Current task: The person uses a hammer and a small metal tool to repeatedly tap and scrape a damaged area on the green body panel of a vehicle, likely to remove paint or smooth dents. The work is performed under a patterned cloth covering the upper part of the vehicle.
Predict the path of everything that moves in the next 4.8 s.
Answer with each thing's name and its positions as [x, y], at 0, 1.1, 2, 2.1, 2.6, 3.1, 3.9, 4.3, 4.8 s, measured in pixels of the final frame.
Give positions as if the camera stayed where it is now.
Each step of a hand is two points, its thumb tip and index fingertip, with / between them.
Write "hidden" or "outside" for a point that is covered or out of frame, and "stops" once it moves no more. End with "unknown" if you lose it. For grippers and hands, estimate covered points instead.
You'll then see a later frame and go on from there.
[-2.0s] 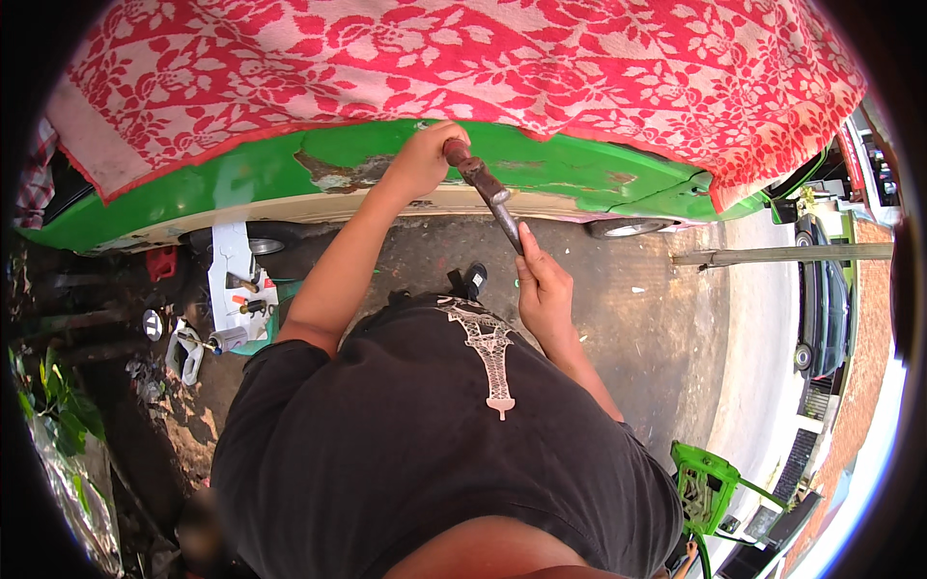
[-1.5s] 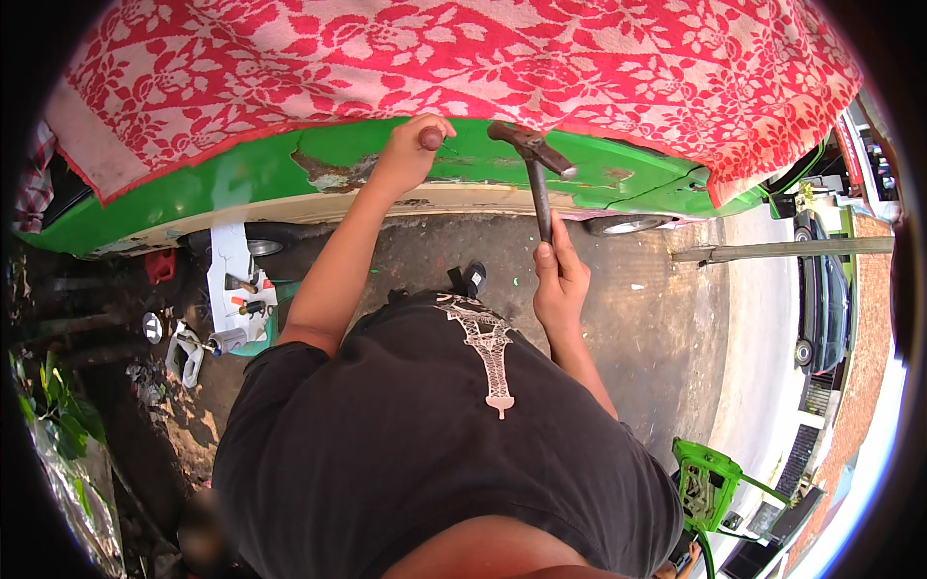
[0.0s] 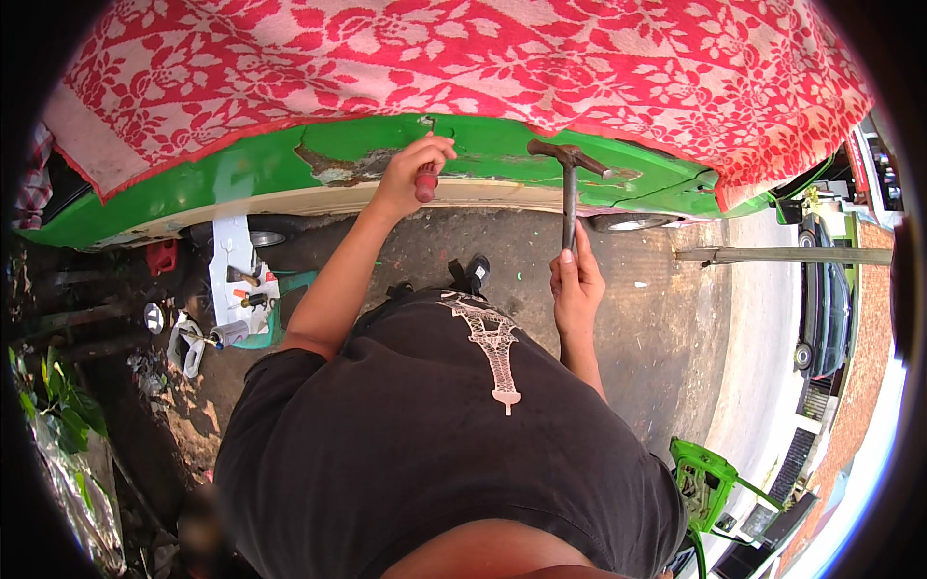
metal hammer: [569, 179] [465, 192] [561, 181] [560, 179] [549, 175] [568, 188] [521, 165] [532, 136] [542, 94]
red-handled screwdriver: [426, 178] [459, 146] [431, 177] [434, 176] [446, 165] [458, 137] [462, 126] [469, 113] [449, 116]
left hand: [435, 172]/[429, 169] [454, 152]/[460, 140] [439, 169]/[433, 168] [440, 169]/[435, 167] [450, 164]/[451, 154] [458, 141]/[460, 135] [465, 132]/[472, 128] [469, 124]/[476, 123] [448, 128]/[451, 130]
right hand: [562, 253]/[576, 222] [511, 255]/[512, 221] [556, 255]/[566, 224] [555, 254]/[565, 223] [548, 252]/[559, 221] [550, 247]/[560, 214] [557, 231]/[566, 197] [561, 211]/[571, 176] [561, 173]/[570, 140]

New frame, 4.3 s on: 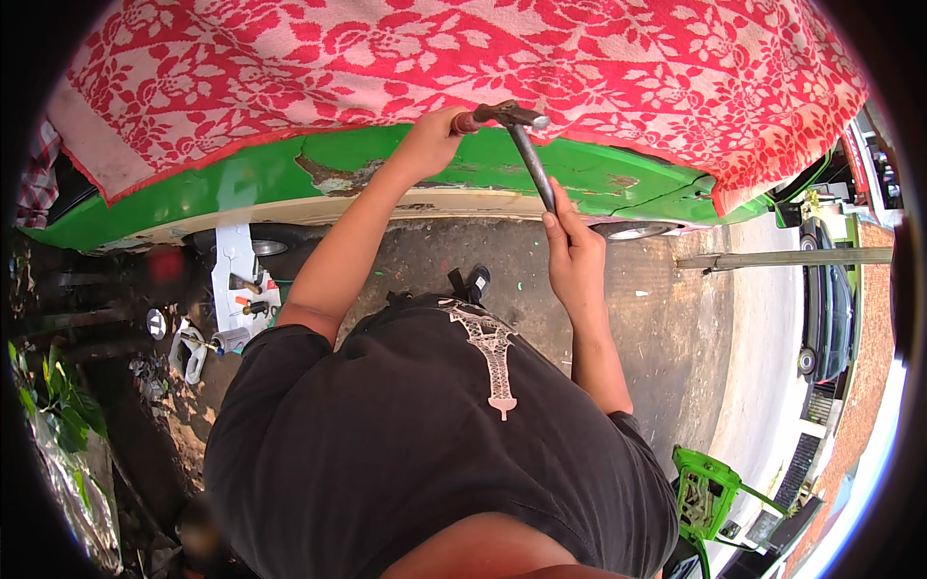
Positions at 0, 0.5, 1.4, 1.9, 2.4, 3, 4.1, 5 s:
metal hammer: [523, 143] [531, 101] [565, 192] [560, 207] [560, 192] [551, 189] [492, 220] [550, 208]
red-handled screwdriver: [463, 123] [444, 126] [416, 205] [434, 204] [428, 204] [439, 212] [449, 167] [437, 209]
left hand: [463, 134]/[470, 132] [444, 139]/[446, 140] [439, 205]/[420, 194] [442, 204]/[441, 191] [445, 196]/[437, 193] [449, 206]/[444, 198] [452, 178]/[456, 167] [446, 209]/[444, 201]
right hand: [552, 216]/[562, 182] [552, 179]/[560, 146] [556, 265]/[564, 240] [552, 277]/[560, 253] [563, 258]/[566, 233] [564, 254]/[566, 227] [530, 263]/[530, 235] [556, 264]/[561, 241]

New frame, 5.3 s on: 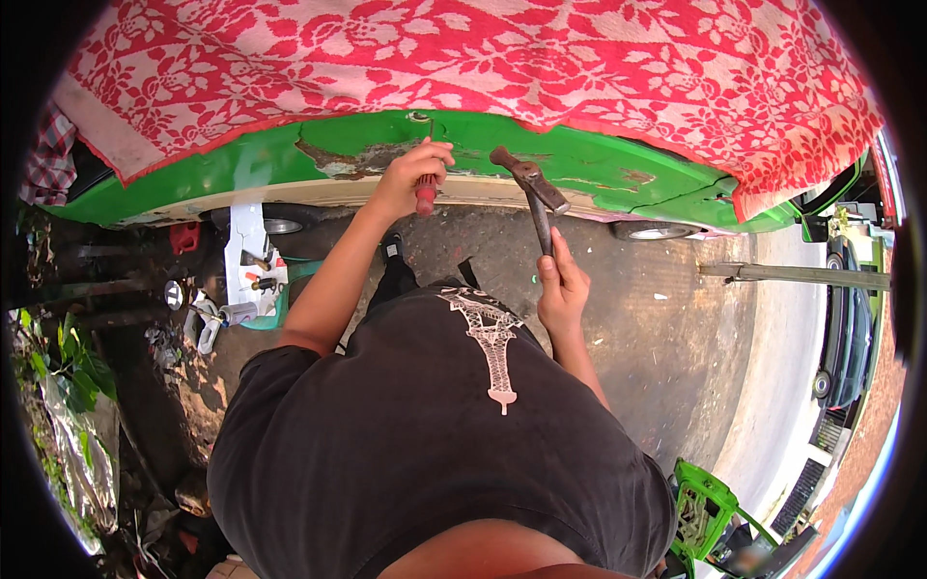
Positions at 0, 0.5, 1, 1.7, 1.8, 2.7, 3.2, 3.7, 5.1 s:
metal hammer: [535, 198] [529, 206] [520, 239] [474, 211] [477, 214] [492, 175] [559, 176] [548, 181] [537, 166]
red-handled screwdriver: [426, 191] [427, 186] [442, 171] [442, 158] [445, 163] [434, 134] [414, 195] stops
left hand: [433, 190]/[435, 179] [435, 183]/[435, 174] [444, 176]/[443, 163] [445, 162]/[447, 157] [446, 169]/[448, 161] [429, 144]/[428, 145] [432, 184]/[423, 186] stops
right hand: [542, 258]/[553, 228] [538, 265]/[549, 235] [526, 275]/[531, 248] [513, 267]/[515, 241] [512, 263]/[515, 235] [525, 229]/[528, 198] [556, 244]/[565, 217] [549, 246]/[559, 218] [546, 234]/[554, 206]

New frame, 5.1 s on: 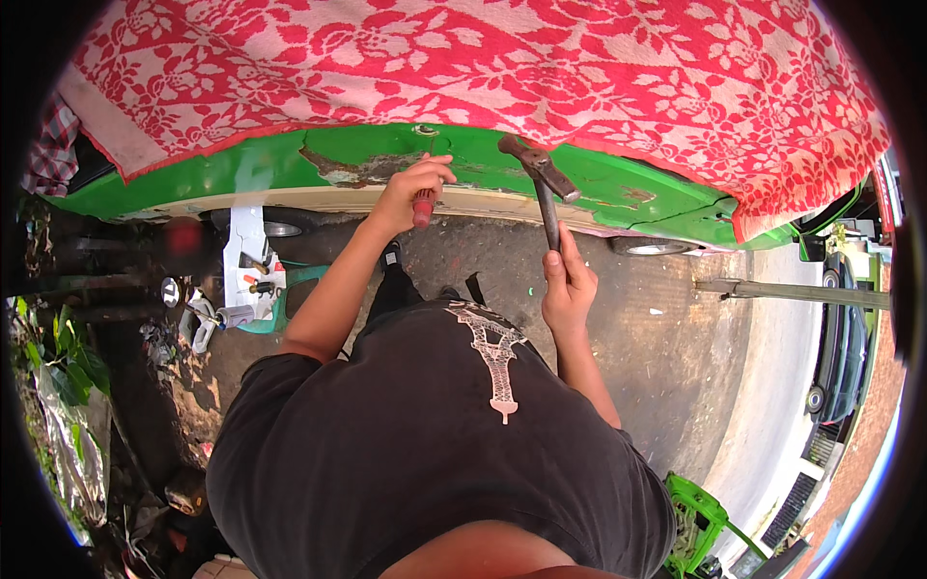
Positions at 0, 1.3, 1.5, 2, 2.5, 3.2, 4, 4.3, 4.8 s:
metal hammer: [542, 185] [454, 239] [454, 225] [474, 233] [551, 200] [543, 193] [544, 199] [541, 204] [454, 242]
red-handled screwdriver: [423, 204] [433, 179] [434, 175] [443, 166] [382, 152] [419, 198] [421, 199] [428, 196] [438, 180]
left hand: [439, 197]/[429, 196] [444, 178]/[437, 167] [442, 183]/[436, 168] [452, 175]/[447, 158] [417, 140]/[403, 152] [440, 183]/[425, 185] [437, 188]/[424, 186] [439, 191]/[430, 184] [441, 189]/[437, 175]
right hand: [548, 253]/[557, 226] [508, 280]/[495, 254] [508, 271]/[494, 243] [516, 275]/[513, 248] [558, 263]/[570, 233] [547, 261]/[558, 233] [547, 267]/[559, 239] [544, 272]/[556, 244] [503, 282]/[493, 261]

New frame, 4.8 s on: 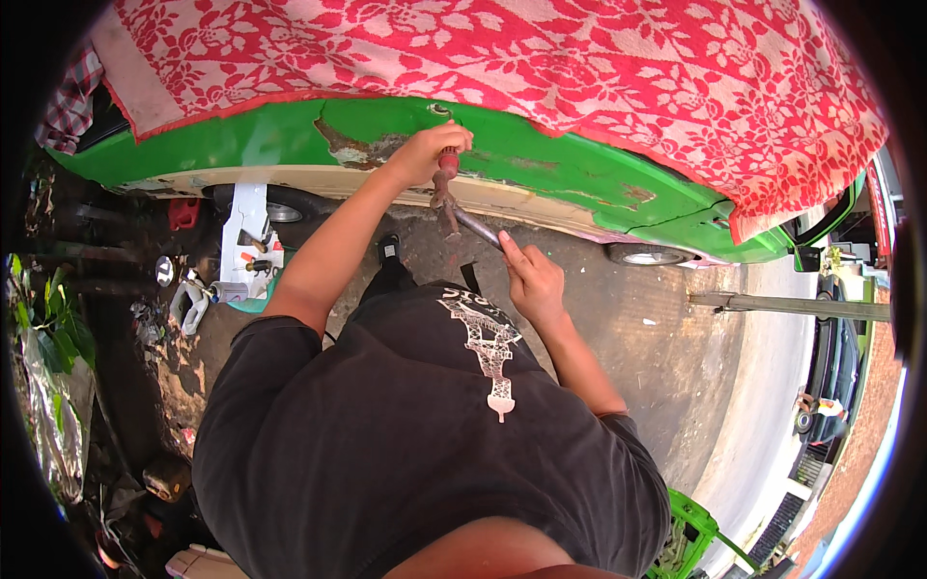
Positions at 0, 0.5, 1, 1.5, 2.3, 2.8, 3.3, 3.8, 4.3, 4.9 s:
metal hammer: [462, 216] [471, 212] [499, 204] [563, 207] [552, 190] [551, 188] [506, 173] [335, 169] [366, 158] [472, 188]
red-handled screwdriver: [449, 159] [453, 159] [471, 148] [501, 153] [389, 155] [374, 160] [377, 146] [387, 134] [394, 145] [401, 165]
left hand: [451, 170]/[449, 153] [454, 164]/[452, 150] [463, 155]/[472, 143] [484, 149]/[493, 148] [426, 140]/[428, 130] [418, 142]/[421, 136] [420, 136]/[422, 130] [425, 129]/[426, 127] [432, 138]/[433, 133] [428, 155]/[436, 144]
right hand: [507, 260]/[499, 235] [510, 259]/[506, 232] [527, 252]/[530, 227] [556, 258]/[567, 235] [554, 249]/[564, 226] [554, 245]/[563, 223] [524, 233]/[529, 205] [424, 218]/[383, 181] [427, 227]/[404, 184] [484, 263]/[495, 231]

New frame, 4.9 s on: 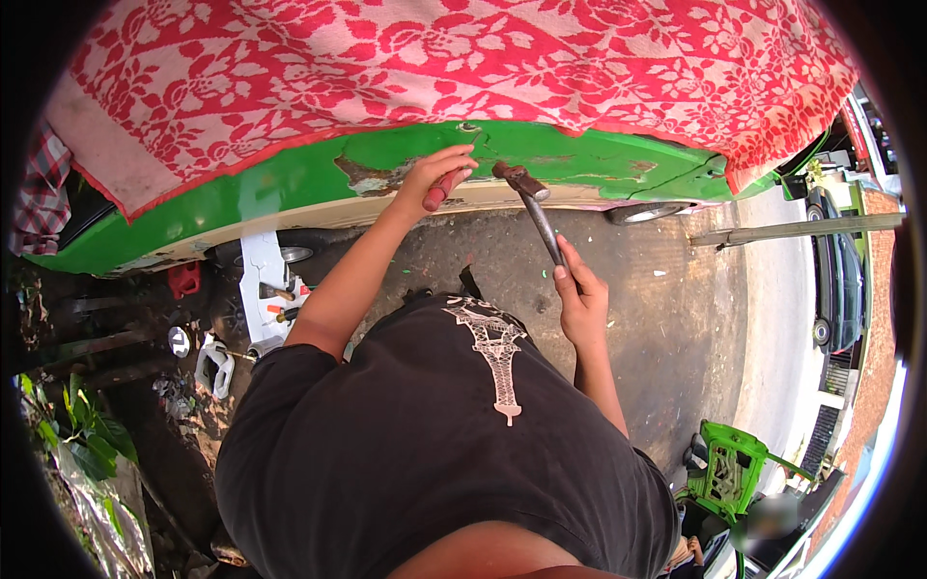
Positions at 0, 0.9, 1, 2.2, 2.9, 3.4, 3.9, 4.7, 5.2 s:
metal hammer: [530, 203] [586, 198] [587, 197] [567, 192] [586, 179] [604, 168] [596, 168] [589, 175] [589, 176]
red-handled screwdriver: [442, 188] [471, 187] [472, 186] [490, 164] [496, 132] [483, 198] stops
left hand: [466, 174]/[473, 162] [476, 187]/[493, 163] [476, 187]/[494, 163] [486, 166]/[506, 150] [486, 146]/[502, 139] [480, 196]/[498, 175] [480, 197]/[499, 173] [485, 192]/[499, 169] [488, 191]/[501, 168]
right hand: [557, 270]/[560, 239] [600, 262]/[604, 236] [601, 261]/[604, 235] [591, 249]/[594, 220] [594, 236]/[605, 205] [605, 234]/[612, 207] [601, 235]/[609, 206] [596, 242]/[603, 214] [597, 242]/[603, 215]

